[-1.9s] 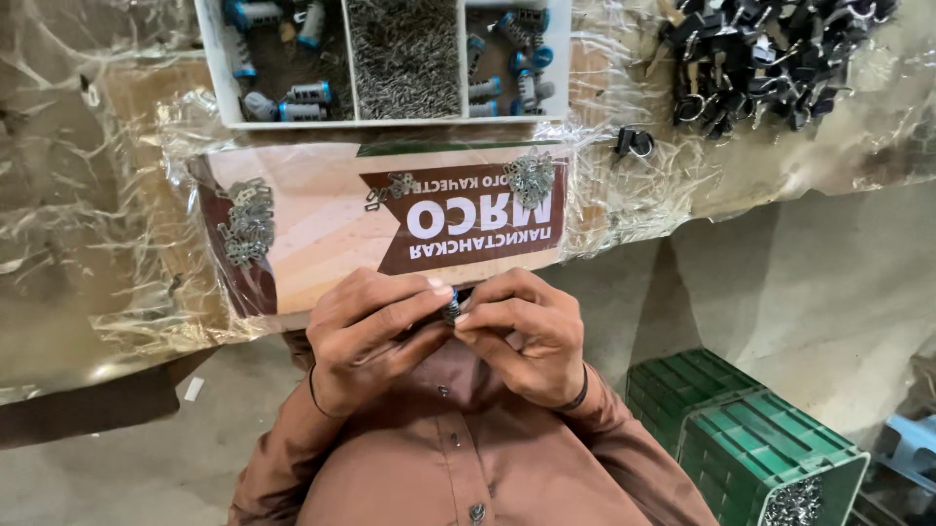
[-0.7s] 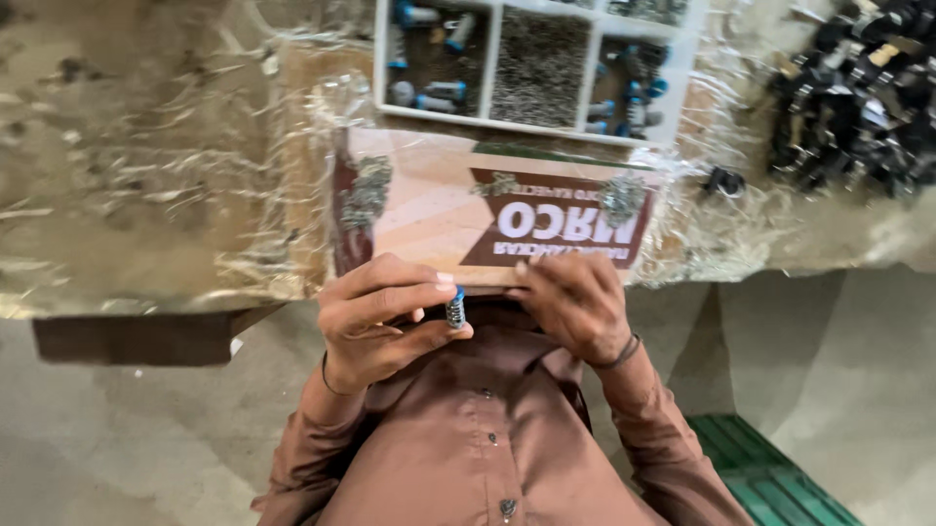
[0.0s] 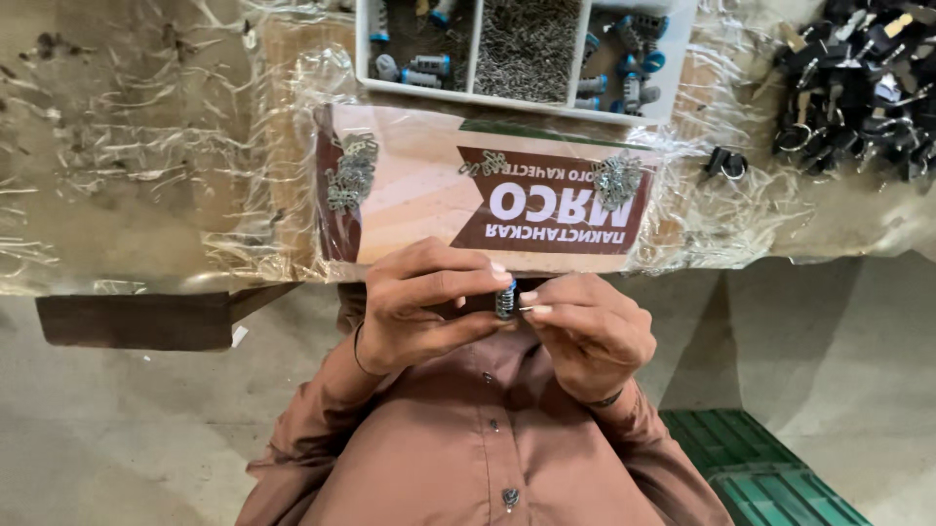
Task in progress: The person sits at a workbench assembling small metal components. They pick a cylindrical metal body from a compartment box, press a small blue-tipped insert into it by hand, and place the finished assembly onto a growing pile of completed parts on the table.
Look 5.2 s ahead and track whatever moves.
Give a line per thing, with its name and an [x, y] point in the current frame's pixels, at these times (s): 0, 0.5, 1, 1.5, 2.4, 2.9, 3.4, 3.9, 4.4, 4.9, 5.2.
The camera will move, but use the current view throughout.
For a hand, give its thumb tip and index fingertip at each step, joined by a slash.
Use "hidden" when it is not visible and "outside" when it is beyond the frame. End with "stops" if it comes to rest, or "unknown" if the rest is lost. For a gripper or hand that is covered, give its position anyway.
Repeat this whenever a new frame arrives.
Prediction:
grey lock cylinder with blue tip: [506, 300] [510, 302] [537, 302] [533, 269] [507, 279] [470, 239] [472, 236] [474, 236] [478, 236] [483, 261] [485, 268]
black-headed keys on a ring: [725, 164] [725, 164] [725, 164] [725, 164] [551, 276] [633, 247] [557, 259] [539, 258] [543, 255] [528, 274] [531, 270]
left hand: [501, 319]/[500, 277] [510, 317]/[504, 278] [523, 321]/[538, 287] [526, 278]/[535, 254] [504, 284]/[503, 262] [464, 251]/[473, 228] [462, 252]/[473, 229] [464, 249]/[472, 222] [449, 260]/[467, 218] [450, 278]/[471, 243] [480, 276]/[479, 246]
right hand: [524, 308]/[538, 304] [520, 309]/[530, 301] [533, 304]/[542, 282] [715, 168]/[727, 156] [559, 271]/[561, 265] [652, 238]/[655, 217] [558, 262]/[567, 243] [519, 249]/[531, 238] [521, 248]/[529, 235] [501, 264]/[508, 253] [500, 269]/[509, 252]

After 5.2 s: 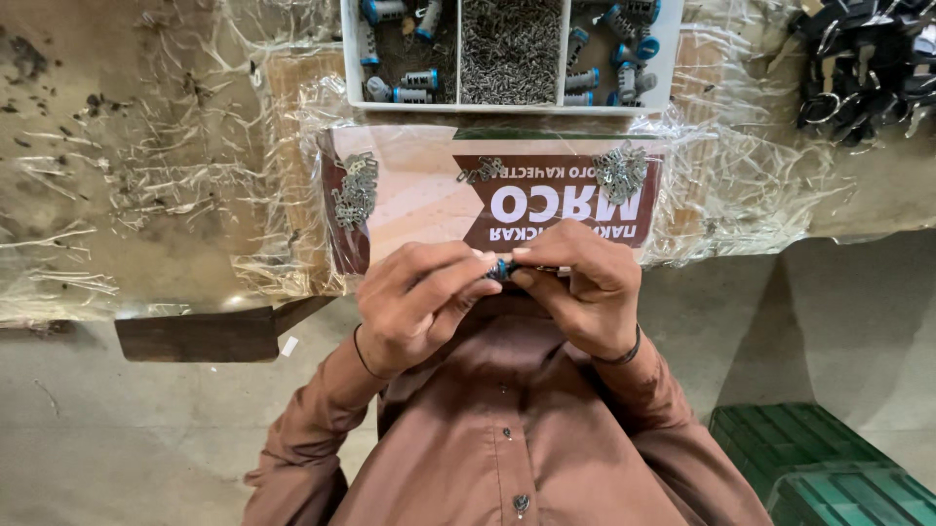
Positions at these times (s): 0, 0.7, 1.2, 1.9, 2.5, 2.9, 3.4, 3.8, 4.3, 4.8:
grey lock cylinder with blue tip: [496, 272] [501, 286] [510, 283] [513, 281] [486, 255] [507, 255] [515, 266] [531, 265] [521, 270] [496, 267]
black-headed keys on a ring: [541, 272] [547, 276] [551, 274] [549, 278] [563, 222] [543, 212] stops
left hand: [493, 280]/[486, 251] [516, 305]/[491, 266] [504, 289]/[504, 268] [490, 288]/[499, 278] [491, 265]/[481, 239] [507, 267]/[498, 243] [506, 278]/[502, 246] [505, 278]/[515, 248] [512, 284]/[510, 247] [502, 278]/[487, 245]
right hand: [515, 272]/[519, 254] [548, 277]/[531, 266] [541, 287]/[545, 259] [543, 282]/[546, 266] [558, 215]/[570, 198] [572, 230]/[583, 220] [537, 275]/[518, 262] [554, 284]/[534, 270] [539, 280]/[535, 268] [527, 255]/[532, 241]

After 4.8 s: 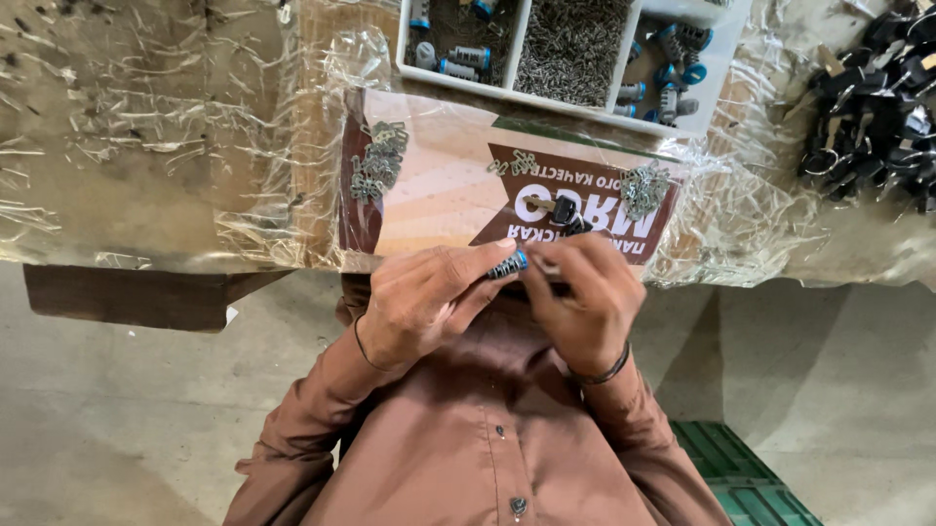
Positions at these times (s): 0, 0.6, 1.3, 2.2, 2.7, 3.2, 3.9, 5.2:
grey lock cylinder with blue tip: [506, 266] [522, 272] [492, 256] [393, 281] [414, 279] [491, 301] [499, 310] [505, 313]
left hand: [507, 278]/[505, 243] [511, 285]/[521, 247] [488, 271]/[483, 251] [411, 301]/[380, 262] [430, 301]/[402, 256] [492, 325]/[491, 285] [493, 328]/[497, 290] [502, 318]/[512, 290]
right hand: [528, 258]/[537, 245] [556, 297]/[537, 279] [544, 270]/[562, 252] [441, 230]/[448, 195] [481, 282]/[486, 263] [546, 278]/[561, 263] [528, 320]/[534, 310] [528, 317]/[539, 308]

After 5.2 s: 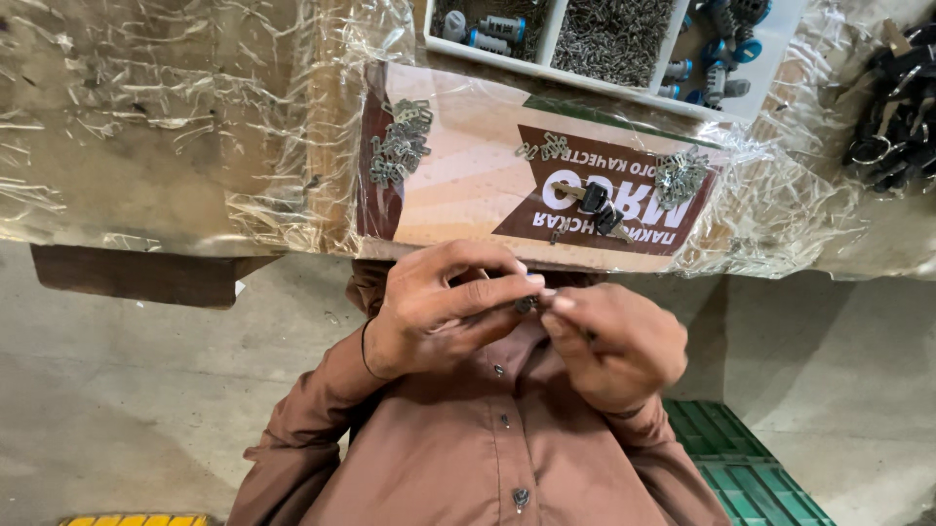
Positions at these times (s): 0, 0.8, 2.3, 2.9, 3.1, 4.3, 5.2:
grey lock cylinder with blue tip: [526, 301] [468, 277] [521, 294] [477, 267] [464, 263] [519, 300] [506, 264]
left hand: [522, 305]/[536, 278] [476, 301]/[461, 259] [516, 308]/[523, 270] [487, 289]/[471, 246] [478, 287]/[455, 238] [512, 308]/[525, 276] [492, 271]/[509, 248]
right hand: [550, 304]/[563, 296] [487, 244]/[542, 179] [543, 291]/[547, 272] [500, 234]/[506, 219] [511, 237]/[523, 216] [541, 280]/[546, 278] [568, 251]/[590, 230]

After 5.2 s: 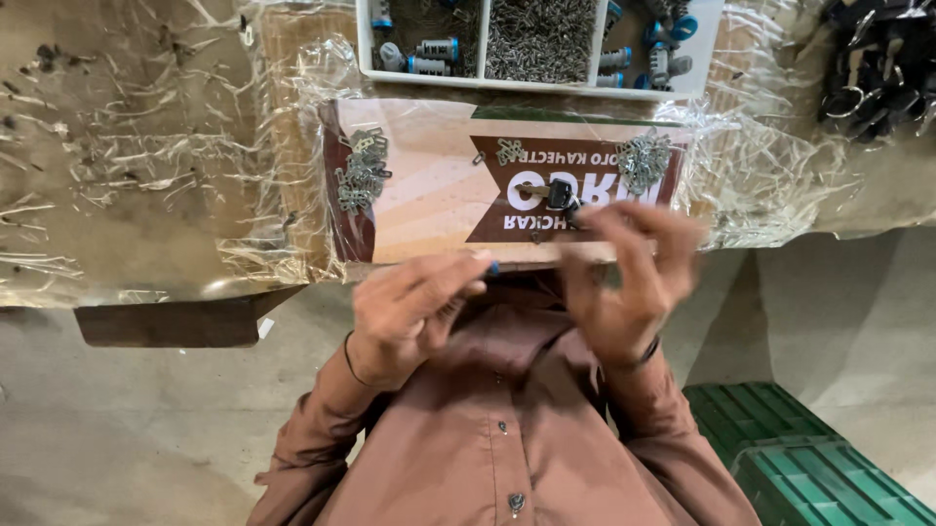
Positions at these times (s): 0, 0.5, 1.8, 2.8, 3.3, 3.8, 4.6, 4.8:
black-headed keys on a ring: [563, 200] [552, 261] hidden hidden hidden hidden hidden hidden
left hand: [477, 279]/[486, 255] [484, 271]/[482, 248] [440, 251]/[419, 239] [507, 349]/[529, 322] [396, 304]/[380, 307] [380, 288]/[360, 293] [444, 9]/outside outside
right hand: [550, 249]/[570, 225] [546, 259]/[553, 245] outside [530, 270]/[509, 273] [483, 295]/[485, 302] outside [578, 87]/[592, 57] [573, 82]/[583, 51]

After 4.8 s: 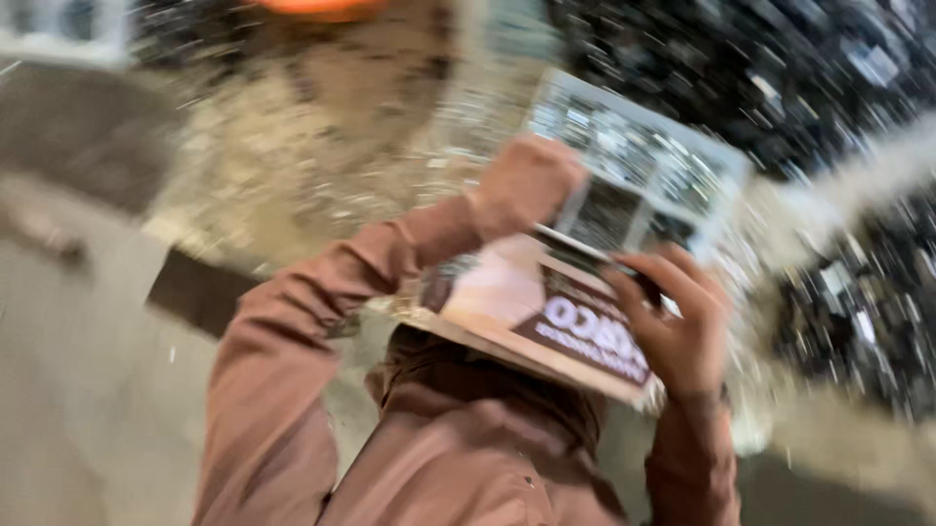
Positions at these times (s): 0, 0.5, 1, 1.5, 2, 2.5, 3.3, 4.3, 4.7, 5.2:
grey lock cylinder with blue tip: hidden hidden hidden [608, 219] [599, 217] [593, 221] [586, 230] [595, 229] stops
left hand: [571, 194]/[570, 187] [642, 271]/[659, 242] [639, 219]/[648, 183] [609, 231]/[617, 193] [594, 238]/[596, 197] [590, 242]/[588, 197] [587, 251]/[586, 209] [591, 249]/[594, 213] stops
right hand: [621, 270]/[631, 255] [658, 253]/[664, 252] [657, 197]/[671, 194] [638, 219]/[646, 206] [618, 218]/[625, 209] [606, 227]/[610, 231] [607, 230]/[597, 235] [597, 224]/[603, 218] [619, 233]/[611, 234] [610, 231]/[612, 231]

